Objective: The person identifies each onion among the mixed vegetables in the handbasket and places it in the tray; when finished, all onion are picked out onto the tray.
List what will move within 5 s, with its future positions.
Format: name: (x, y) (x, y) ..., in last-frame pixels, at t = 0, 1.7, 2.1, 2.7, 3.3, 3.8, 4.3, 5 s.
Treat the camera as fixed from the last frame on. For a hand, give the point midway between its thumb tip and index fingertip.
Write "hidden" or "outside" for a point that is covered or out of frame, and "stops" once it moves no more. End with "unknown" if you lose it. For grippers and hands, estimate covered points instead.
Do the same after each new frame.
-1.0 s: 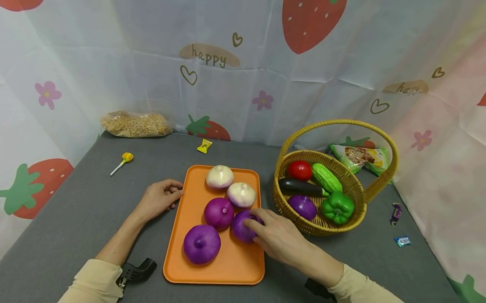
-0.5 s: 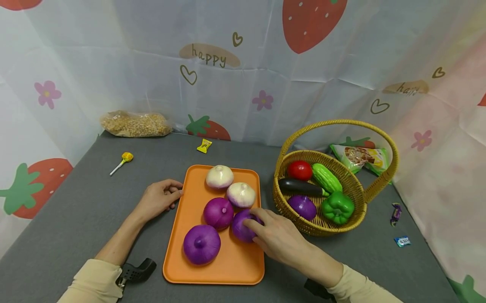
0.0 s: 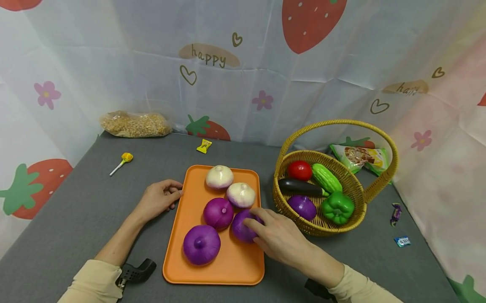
dark purple onion: (302, 207) (301, 204) (300, 200) (280, 203) (272, 247) (265, 244) (254, 241) (247, 241)
purple onion: (247, 226) (247, 226) (247, 226) (247, 226) (247, 226) (245, 218) (239, 212) (237, 208)
magenta onion: (219, 213) (219, 213) (219, 213) (219, 213) (219, 213) (215, 212) (207, 208) (206, 207)
white and purple onion: (241, 195) (241, 195) (241, 195) (241, 195) (241, 195) (242, 190) (244, 185) (245, 183)
right hand: (246, 225) (289, 198) (290, 194) (272, 201) (261, 240) (255, 237) (246, 237) (240, 239)

